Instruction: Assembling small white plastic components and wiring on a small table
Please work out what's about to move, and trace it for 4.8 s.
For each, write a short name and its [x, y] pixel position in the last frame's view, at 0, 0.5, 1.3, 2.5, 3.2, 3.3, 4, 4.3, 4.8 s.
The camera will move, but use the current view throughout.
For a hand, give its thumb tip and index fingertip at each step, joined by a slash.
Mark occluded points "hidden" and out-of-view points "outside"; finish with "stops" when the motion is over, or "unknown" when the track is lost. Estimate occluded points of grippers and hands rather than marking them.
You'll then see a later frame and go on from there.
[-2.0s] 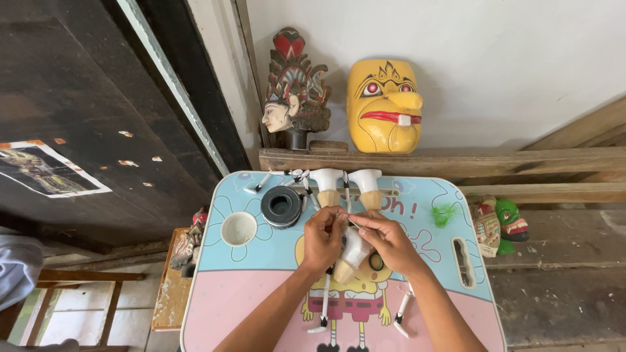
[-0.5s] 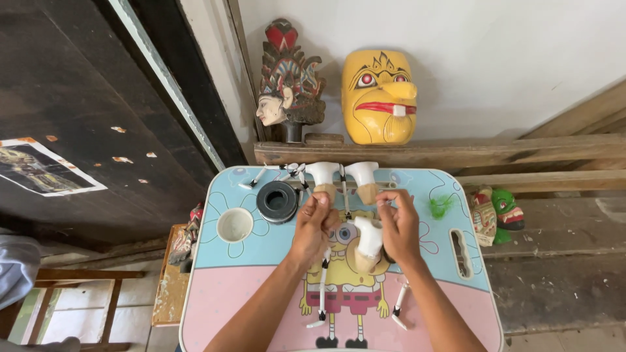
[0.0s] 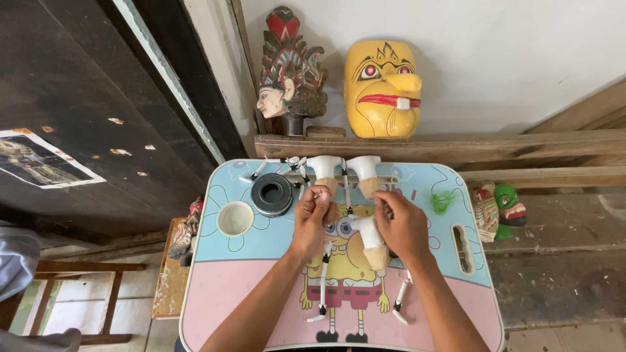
white puppet torso with wooden base: [372, 242] [374, 218] [372, 234] [376, 241] stops
white jointed puppet arm with black bands: [325, 271] [325, 269] [326, 267] [325, 268] [327, 269] [327, 269] [339, 267] [321, 252] [321, 252]
white jointed puppet arm with black bands: [402, 292] [402, 292] [402, 292] [402, 292] [402, 292] [402, 292] [402, 292] [404, 291] [380, 261]
left hand: [324, 194]/[328, 197] [331, 203]/[339, 196] [327, 203]/[331, 193] [348, 204]/[350, 202] [334, 234]/[320, 247] [339, 246]/[320, 248] [355, 226]/[337, 241] [398, 313]/[397, 300] [366, 279]/[353, 278]
right hand: [379, 201]/[374, 196] [339, 231]/[337, 196] [350, 213]/[347, 211] [356, 207]/[352, 204] [352, 209]/[349, 208] [352, 209]/[349, 208] [356, 205]/[352, 201] [356, 204]/[355, 205] [361, 205]/[356, 203]

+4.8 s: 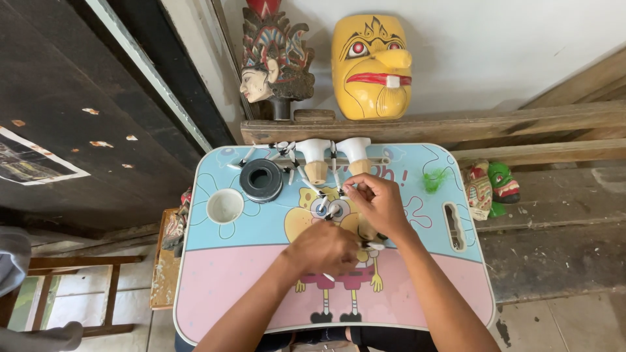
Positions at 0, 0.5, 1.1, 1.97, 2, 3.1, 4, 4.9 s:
white jointed puppet arm with black bands: [370, 244] [344, 237] [325, 207] [329, 209] [328, 209] [334, 214] stops
left hand: [356, 263]/[344, 262] [342, 241]/[347, 234] [332, 196]/[328, 188] [338, 195]/[334, 186] [338, 196]/[334, 187] [344, 200]/[339, 194] stops

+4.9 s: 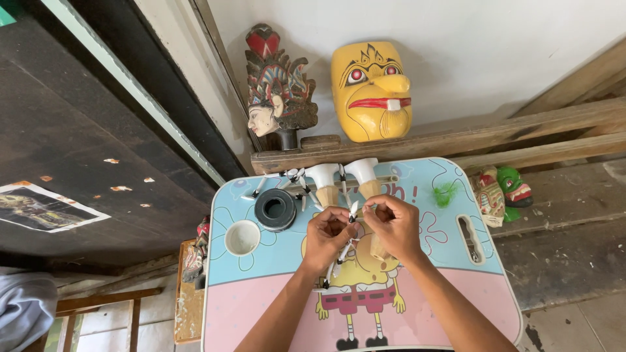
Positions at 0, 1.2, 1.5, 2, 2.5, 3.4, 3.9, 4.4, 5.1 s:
right hand: [366, 211]/[364, 209] [364, 210]/[360, 207] [364, 210]/[361, 207] [364, 211]/[359, 207] [362, 206]/[359, 204] [361, 208]/[361, 203] [363, 207]/[362, 204] [361, 210]/[361, 203] [356, 220]/[356, 203]

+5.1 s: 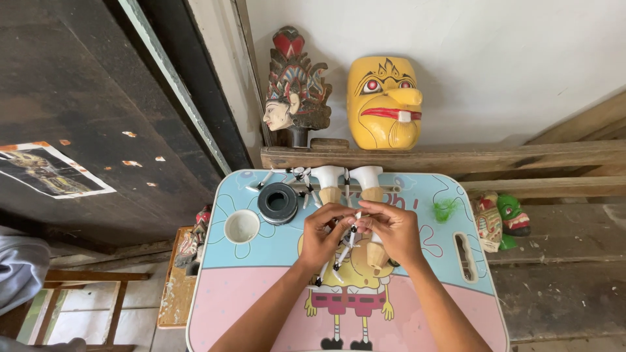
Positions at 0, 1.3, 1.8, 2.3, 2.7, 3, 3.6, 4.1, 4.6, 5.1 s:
white puppet torso with wooden base: [378, 248] [374, 241] [383, 246] [376, 250] [365, 251] [367, 239] [373, 243] [372, 239] [370, 246] [369, 245]
white jointed puppet arm with black bands: [347, 244] [350, 266] [339, 256] [347, 238] [350, 236] [351, 231] [361, 234] [358, 233] [350, 233] [347, 242]
left hand: [357, 217]/[358, 209] [328, 203]/[332, 206] [337, 206]/[337, 197] [369, 232]/[368, 226] [366, 228]/[360, 227] [364, 226]/[363, 221] [382, 243]/[370, 221] [374, 237]/[369, 220] [368, 226]/[369, 224] [365, 208]/[366, 229]
right hand: [358, 221]/[360, 205] [361, 230]/[356, 228] [359, 220]/[351, 223] [366, 212]/[358, 211] [364, 213]/[355, 213] [369, 205]/[361, 207] [378, 201]/[371, 201] [377, 202]/[368, 201] [371, 207]/[363, 208] [370, 205]/[365, 203]

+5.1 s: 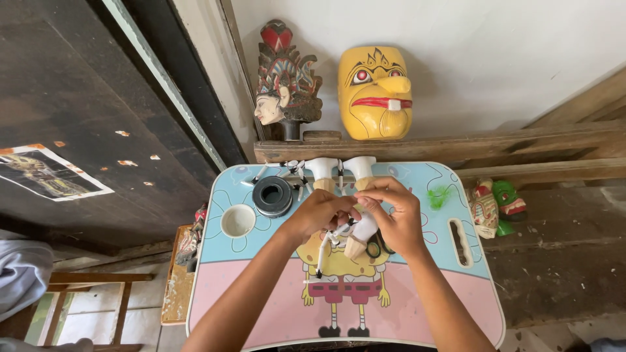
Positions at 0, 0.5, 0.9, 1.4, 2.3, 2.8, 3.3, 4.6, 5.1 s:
white jointed puppet arm with black bands: [322, 254] [324, 252] [325, 261] [325, 272] [324, 270] [324, 269] [324, 270] hidden [325, 265]
white jointed puppet arm with black bands: [338, 233] [340, 232] [344, 235] hidden hidden hidden [353, 235] hidden [352, 235]
left hand: [355, 199]/[357, 219] [359, 208]/[355, 219] [356, 215]/[358, 220] [357, 216]/[362, 223] [355, 217]/[361, 219] [353, 207]/[349, 207] [350, 208]/[351, 208] [352, 217]/[351, 217] [339, 211]/[343, 214]
right hand: [360, 194]/[354, 193] [368, 201]/[360, 197] [373, 207]/[370, 202] [369, 207]/[363, 200] [369, 211]/[361, 210] [365, 208]/[360, 205] [366, 208]/[362, 208] [362, 212]/[357, 209] [358, 216]/[356, 213]

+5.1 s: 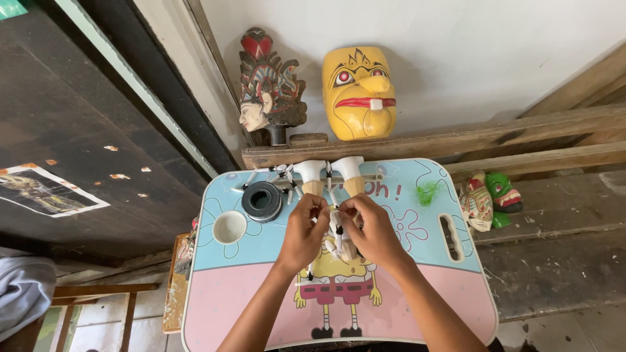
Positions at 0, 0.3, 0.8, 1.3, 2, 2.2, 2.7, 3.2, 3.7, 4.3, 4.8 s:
white jointed puppet arm with black bands: [311, 266] [311, 264] [310, 263] [312, 248] [312, 249] [312, 250] [312, 250] [311, 250] [311, 250] [311, 251] [308, 264]
left hand: [324, 212]/[328, 214] [318, 207]/[324, 210] [313, 206]/[319, 210] [295, 201]/[301, 204] [298, 201]/[301, 201] [293, 199]/[296, 198] [291, 196]/[295, 196] [293, 196]/[295, 195] [292, 194]/[294, 194] [322, 200]/[323, 192] [345, 216]/[345, 212]
right hand: [343, 215]/[340, 213] [343, 217]/[340, 214] [342, 218]/[338, 217] [341, 219]/[336, 216] [336, 216]/[345, 221] [335, 217]/[341, 219] [340, 213]/[333, 212] [337, 219]/[331, 216] [342, 211]/[329, 215] [343, 202]/[339, 203] [354, 197]/[349, 197]

